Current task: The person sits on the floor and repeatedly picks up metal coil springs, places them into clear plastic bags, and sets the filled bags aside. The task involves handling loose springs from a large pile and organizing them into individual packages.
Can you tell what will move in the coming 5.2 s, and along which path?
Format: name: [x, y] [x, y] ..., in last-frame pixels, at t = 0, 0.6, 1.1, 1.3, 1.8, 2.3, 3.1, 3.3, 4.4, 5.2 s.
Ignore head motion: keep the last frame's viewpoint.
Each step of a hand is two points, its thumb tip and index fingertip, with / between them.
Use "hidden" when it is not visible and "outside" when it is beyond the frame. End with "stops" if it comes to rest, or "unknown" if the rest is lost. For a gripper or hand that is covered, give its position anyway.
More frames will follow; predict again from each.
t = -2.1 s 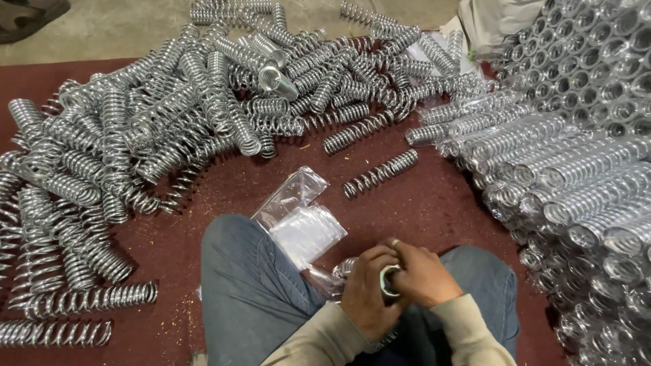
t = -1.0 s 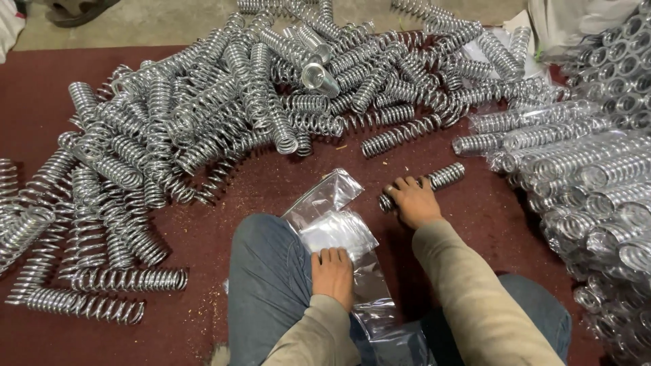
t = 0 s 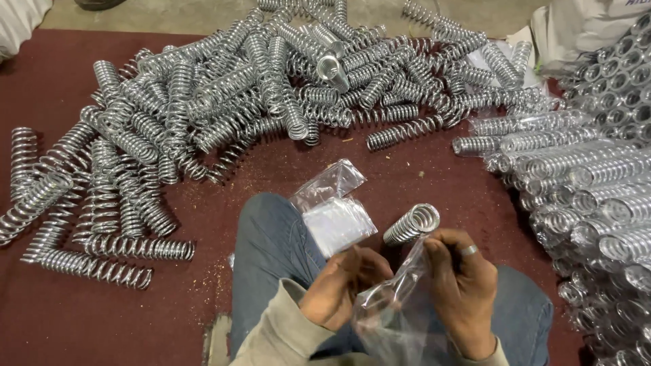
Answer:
chrome coil spring: [411, 225] [411, 225] [408, 226] [406, 224] [413, 217] [412, 252] [506, 189] outside hidden hidden
chrome coil spring: [405, 133] [405, 133] [405, 133] [405, 133] [405, 133] [405, 133] [405, 133] [405, 133] [405, 133] [394, 226]
clear plastic bag: [397, 310] [384, 299] [402, 250] [420, 213] [419, 211] [413, 251] [502, 186] outside hidden hidden
clear plastic bag: [330, 184] [330, 184] [330, 184] [330, 184] [330, 184] [330, 184] [330, 184] [330, 184] [333, 181] [332, 156]
left hand: [367, 251]/[392, 269] [397, 238]/[394, 250] [393, 218]/[390, 225] [384, 222]/[379, 227] [404, 248]/[402, 228] [412, 226]/[409, 231] [315, 224]/[312, 212] [283, 214]/[280, 207] [311, 191]/[300, 183] [321, 150]/[320, 141]
right hand: [430, 242]/[427, 241] [423, 263]/[419, 268] [413, 222]/[409, 224] [411, 235]/[411, 237] [402, 261]/[407, 241] [426, 228]/[425, 219] [571, 218]/[556, 194] outside [412, 197]/[445, 196] [377, 232]/[386, 220]

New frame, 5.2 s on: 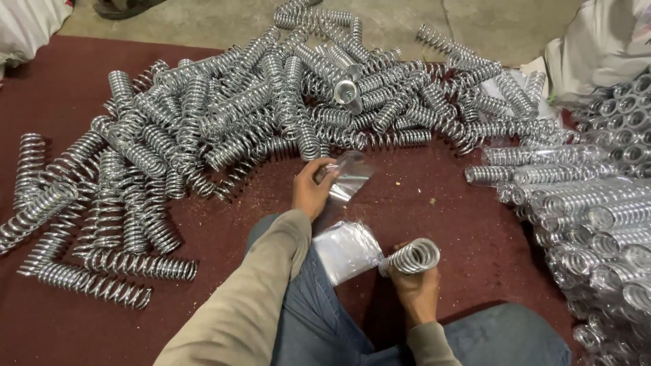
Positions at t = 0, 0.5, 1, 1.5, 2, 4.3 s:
chrome coil spring: [410, 259] [414, 262] [414, 262] [414, 262] [409, 261] outside
chrome coil spring: [305, 135] [305, 135] [305, 135] [305, 135] [305, 135] [337, 124]
clear plastic bag: [346, 180] [390, 275] [399, 343] [420, 302] [409, 258] outside
left hand: [336, 173]/[335, 164] [386, 269]/[366, 276] [406, 312]/[410, 304] [409, 254]/[410, 257] [381, 252]/[378, 255] [340, 113]/[328, 119]
right hand: [390, 262]/[400, 249] [431, 239]/[426, 241] [427, 306]/[429, 310] [443, 262]/[443, 265] [406, 268]/[411, 267] [647, 309]/outside

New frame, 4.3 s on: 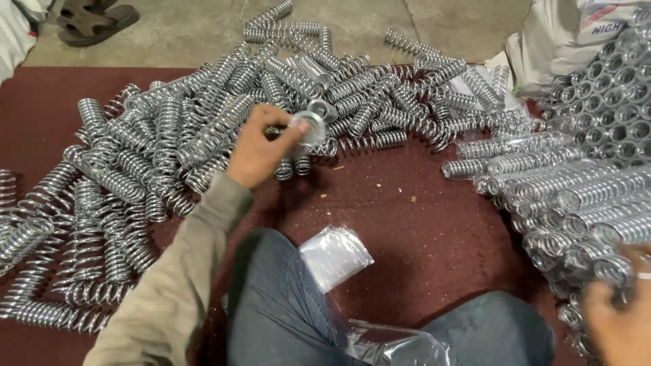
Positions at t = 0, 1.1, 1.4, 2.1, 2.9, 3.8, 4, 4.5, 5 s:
chrome coil spring: [304, 134] [396, 273] [396, 273] [396, 273] [399, 270] [396, 272] [394, 249] [382, 319] [410, 310]
clear plastic bag: [397, 346] [326, 267] [383, 354] [371, 343] [427, 280] [407, 268] [401, 240] [383, 318] [410, 312]
left hand: [305, 124]/[295, 130] [302, 238]/[283, 212] [263, 278]/[311, 277] [376, 279]/[378, 283] [378, 252]/[380, 260] [390, 297]/[385, 261] [389, 290]/[379, 275] [409, 326]/[407, 296] [414, 339]/[385, 292]
right hand: [605, 284]/[619, 243] [367, 311]/[365, 303] [466, 308]/[448, 310] [412, 303]/[408, 305] [418, 277]/[439, 265] [398, 300]/[399, 279] [383, 313]/[393, 283] [387, 316]/[383, 312] [450, 330]/[415, 298]

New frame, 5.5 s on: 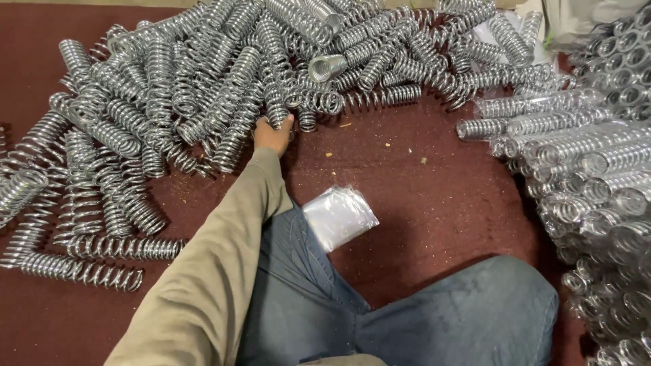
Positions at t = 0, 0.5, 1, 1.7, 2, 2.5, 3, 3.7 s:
chrome coil spring: [275, 102] [361, 156] [409, 220] [412, 223] [412, 223] [412, 223] [408, 220] [409, 209]
clear plastic bag: hidden hidden [336, 212] [367, 244] [378, 328] [376, 326] [410, 261] [414, 202]
left hand: [290, 114]/[263, 118] [377, 214]/[368, 197] [319, 198]/[314, 197] [390, 209]/[373, 186] [395, 266]/[403, 260] [387, 236]/[389, 267] [394, 208]/[389, 218] [404, 234]/[398, 211]
right hand: [594, 210]/[604, 184] [388, 209]/[411, 179] [383, 218]/[397, 206] [395, 207]/[395, 206] [418, 265]/[423, 260] [411, 274]/[406, 278] [418, 225]/[408, 223] [397, 250]/[400, 227]

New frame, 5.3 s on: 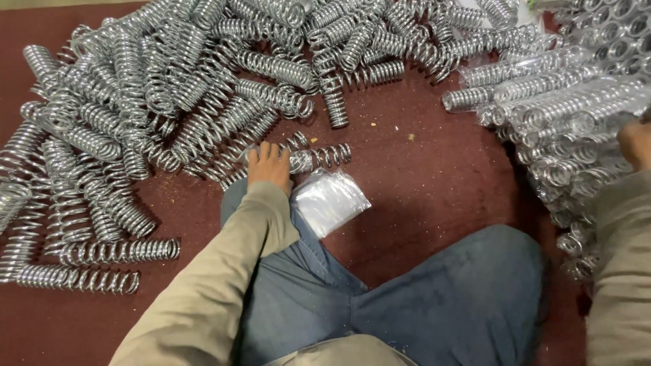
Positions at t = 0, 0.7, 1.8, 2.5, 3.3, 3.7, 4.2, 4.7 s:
chrome coil spring: [303, 160] [409, 199] [398, 191] [398, 191] [393, 197] [382, 193] [406, 248] [477, 169]
clear plastic bag: hidden [335, 195] [357, 290] [355, 282] [408, 169] [379, 186] [407, 247] [472, 167]
left hand: [285, 179]/[284, 153] [335, 195]/[341, 187] [341, 233]/[364, 236] [387, 192]/[386, 196] [382, 224]/[382, 187] [394, 220]/[377, 198] [429, 242]/[427, 232] [311, 164]/[301, 144]
right hand: [625, 117]/[637, 120] [385, 180]/[409, 181] [440, 238]/[425, 248] [404, 192]/[413, 195] [405, 216]/[403, 203] [382, 248]/[397, 198] [415, 246]/[422, 236] [536, 182]/[523, 164]

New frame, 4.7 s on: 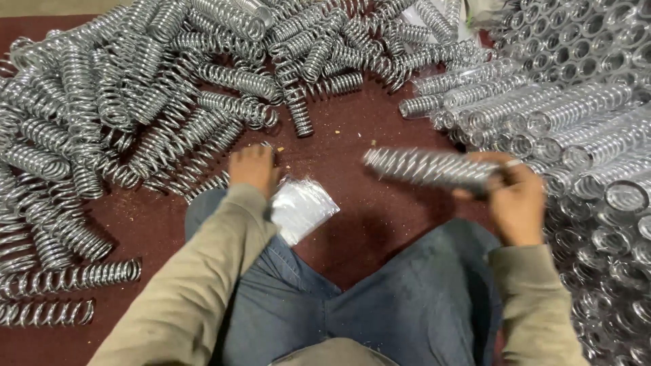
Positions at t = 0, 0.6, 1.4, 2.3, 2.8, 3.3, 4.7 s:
chrome coil spring: [229, 175] [297, 146] [354, 204] [357, 205] [357, 207] [359, 210] [345, 232]
clear plastic bag: hidden hidden [279, 176] [325, 280] [342, 240] [348, 230] [345, 232]
left hand: [280, 175]/[270, 155] [305, 165]/[293, 131] [257, 169]/[264, 150] [334, 216]/[337, 230] [335, 206]/[331, 212] [346, 200]/[343, 208] [361, 227]/[361, 199]
right hand: [484, 178]/[472, 162] [461, 155]/[472, 131] [332, 211]/[360, 173] [368, 240]/[364, 244] [352, 201]/[345, 204] [344, 225]/[365, 174] [352, 226]/[347, 225]

